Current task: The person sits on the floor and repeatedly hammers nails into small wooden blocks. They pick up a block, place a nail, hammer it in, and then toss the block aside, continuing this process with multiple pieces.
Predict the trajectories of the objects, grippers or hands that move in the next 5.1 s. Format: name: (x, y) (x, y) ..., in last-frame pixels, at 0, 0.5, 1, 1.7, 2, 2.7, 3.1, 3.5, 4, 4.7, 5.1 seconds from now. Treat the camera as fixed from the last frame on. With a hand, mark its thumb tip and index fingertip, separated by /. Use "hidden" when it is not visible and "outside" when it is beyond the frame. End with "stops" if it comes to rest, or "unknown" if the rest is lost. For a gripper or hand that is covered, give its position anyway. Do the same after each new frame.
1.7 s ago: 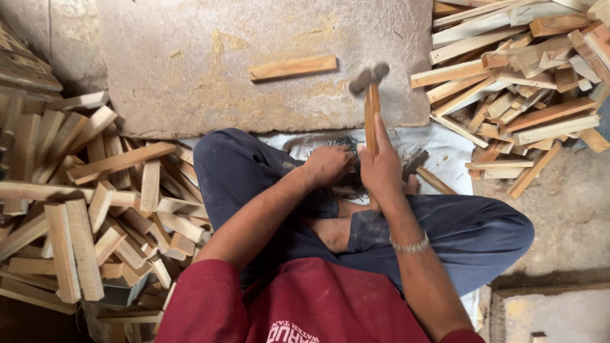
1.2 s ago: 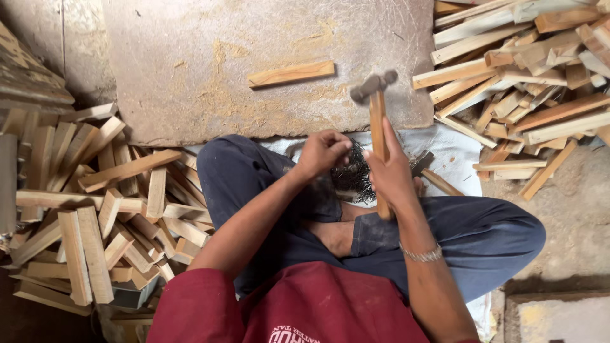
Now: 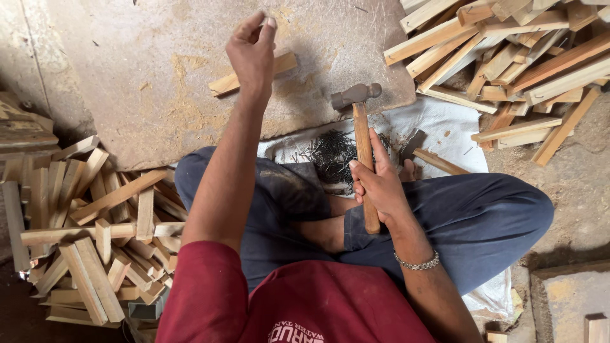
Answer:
ball-peen hammer with wooden handle: (363, 145) (362, 141) (364, 144) (366, 148) (367, 147) (323, 79) (370, 60) (336, 122) (333, 152) (321, 133) (351, 145)
left hand: (273, 28)/(268, 23) (340, 165)/(335, 160) (322, 125)/(326, 122) (286, 57)/(291, 54) (287, 57)/(292, 55) (305, 61)/(277, 25) (289, 64)/(262, 26) (287, 65)/(266, 24) (245, 83)/(240, 49) (436, 138)/(435, 120) (106, 168)/(110, 161)
right hand: (352, 165)/(370, 130) (350, 164)/(369, 128) (351, 165)/(371, 130) (353, 171)/(373, 136) (354, 169)/(374, 136) (323, 121)/(331, 77) (344, 117)/(357, 85) (332, 149)/(341, 112) (321, 179)/(340, 145) (316, 178)/(319, 168) (340, 167)/(358, 132)

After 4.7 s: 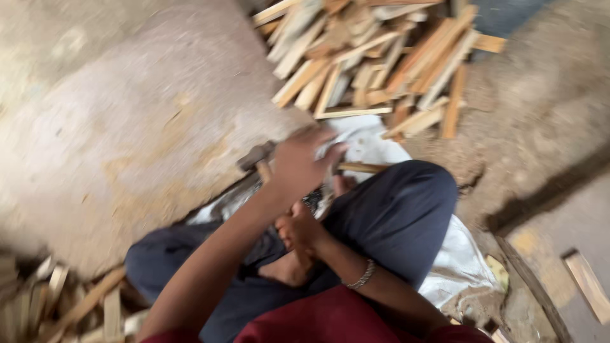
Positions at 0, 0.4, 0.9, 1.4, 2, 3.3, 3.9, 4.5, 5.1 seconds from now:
ball-peen hammer with wooden handle: (267, 176) (291, 177) (294, 176) (291, 181) (285, 189) (294, 172) (275, 149) (297, 173) (293, 175)
small wooden block with orange stain: hidden hidden (64, 272) (42, 238) (182, 162) (174, 154) stops
left hand: (343, 148)/(335, 134) (78, 281)/(81, 273) (83, 272)/(75, 269) (9, 246)/(12, 232) (167, 174)/(137, 183) (296, 194)/(297, 190) (302, 197)/(299, 180) (240, 170)/(235, 166) (205, 135)/(207, 135)
right hand: (276, 218)/(278, 207) (288, 200)/(294, 164) (290, 197)/(295, 159) (285, 200)/(294, 163) (279, 209)/(288, 173) (289, 196)/(299, 156) (279, 174)/(276, 138) (293, 192)/(300, 155) (289, 196)/(297, 159)

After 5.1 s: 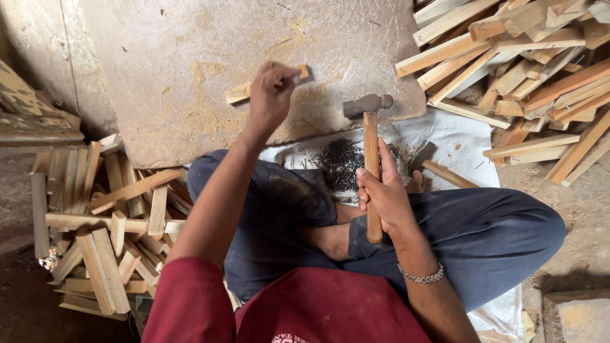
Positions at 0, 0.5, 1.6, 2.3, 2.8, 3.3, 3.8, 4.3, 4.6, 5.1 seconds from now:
ball-peen hammer with wooden handle: (371, 154) (374, 157) (336, 87) (369, 67) (360, 144) (364, 153) (364, 153) (366, 154) (368, 152) (360, 105)
small wooden block with orange stain: (267, 85) (265, 86) (260, 86) (258, 84) (259, 84) (275, 59) (272, 63) (269, 86) stops
left hand: (297, 76)/(298, 76) (303, 68)/(305, 64) (317, 72)/(295, 35) (300, 77)/(281, 35) (303, 74)/(286, 36) (267, 26)/(262, 11) (271, 64)/(258, 56) (293, 101)/(291, 89) (353, 170)/(353, 166) (360, 183)/(358, 170)
right hand: (359, 174)/(380, 140) (360, 176)/(382, 143) (333, 128)/(345, 85) (345, 122)/(368, 85) (351, 166)/(365, 129) (352, 175)/(373, 138) (351, 175)/(373, 139) (353, 174)/(375, 138) (354, 173)/(376, 135) (350, 132)/(366, 90)

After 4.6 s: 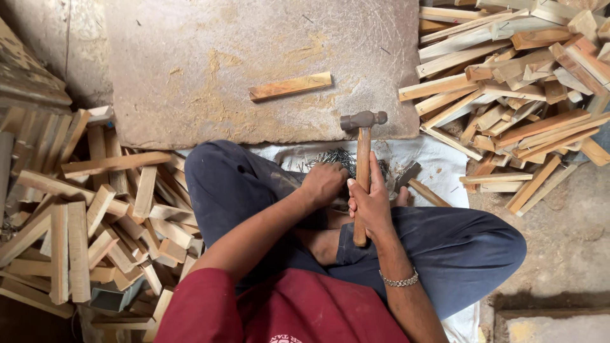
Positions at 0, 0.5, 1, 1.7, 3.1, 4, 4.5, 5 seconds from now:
ball-peen hammer with wooden handle: (363, 165) (364, 121) (368, 151) (367, 165) (364, 144) (348, 108) (355, 168) (345, 168)
small wooden block with orange stain: (291, 87) (291, 87) (291, 87) (291, 87) (276, 90) (275, 89) (279, 89) (334, 76)
left hand: (342, 183)/(342, 178) (346, 196)/(345, 183) (346, 181)/(347, 178) (308, 104)/(308, 106) (318, 87)/(320, 72) (306, 90)/(297, 48) (310, 82)/(299, 46) (314, 87)/(308, 47)
right hand: (349, 183)/(372, 151) (350, 144)/(372, 109) (355, 173)/(377, 138) (354, 183)/(374, 152) (355, 170)/(373, 132) (337, 135)/(352, 107) (343, 189)/(364, 158) (334, 179)/(352, 152)

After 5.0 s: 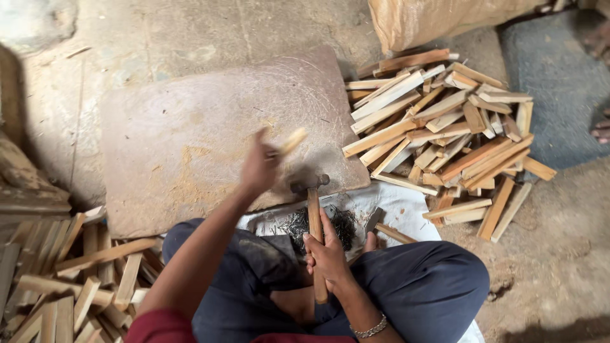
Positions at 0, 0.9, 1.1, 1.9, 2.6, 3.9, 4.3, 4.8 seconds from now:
ball-peen hammer with wooden handle: (315, 225) (323, 219) (324, 217) (322, 219) (320, 223) (335, 218) (336, 222) (331, 225)
small wooden block: hidden hidden hidden (78, 197) (250, 167) (247, 165) (247, 165) (245, 169)
left hand: (277, 160)/(265, 129) (136, 197)/(130, 194) (92, 220)/(89, 213) (65, 197)/(59, 188) (228, 173)/(220, 172) (315, 234)/(318, 228) (307, 226)/(311, 225) (268, 153)/(272, 147)
right hand: (304, 238)/(319, 209) (315, 236)/(330, 209) (315, 235)/(331, 204) (312, 237)/(328, 206) (309, 237)/(326, 209) (326, 232)/(341, 203) (326, 235)/(342, 206) (326, 240)/(338, 213)

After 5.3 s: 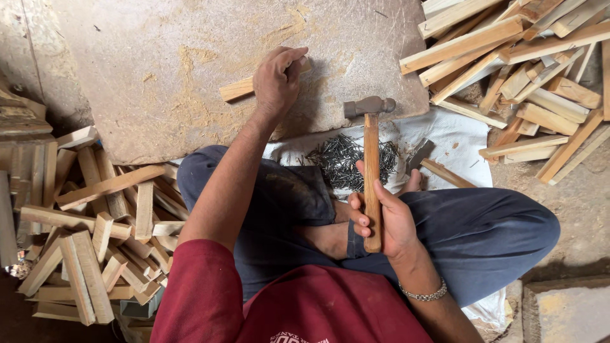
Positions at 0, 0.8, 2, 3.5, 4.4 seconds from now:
ball-peen hammer with wooden handle: (372, 162) (343, 90) (365, 143) (365, 138) (363, 144)
left hand: (300, 58)/(304, 54) (316, 63)/(294, 25) (301, 55)/(309, 30) (348, 162)/(346, 157) (303, 105)/(299, 96)
right hand: (380, 182)/(360, 166) (332, 144)/(342, 134) (345, 183)/(354, 183) (354, 165)/(353, 165) (348, 175)/(344, 170)

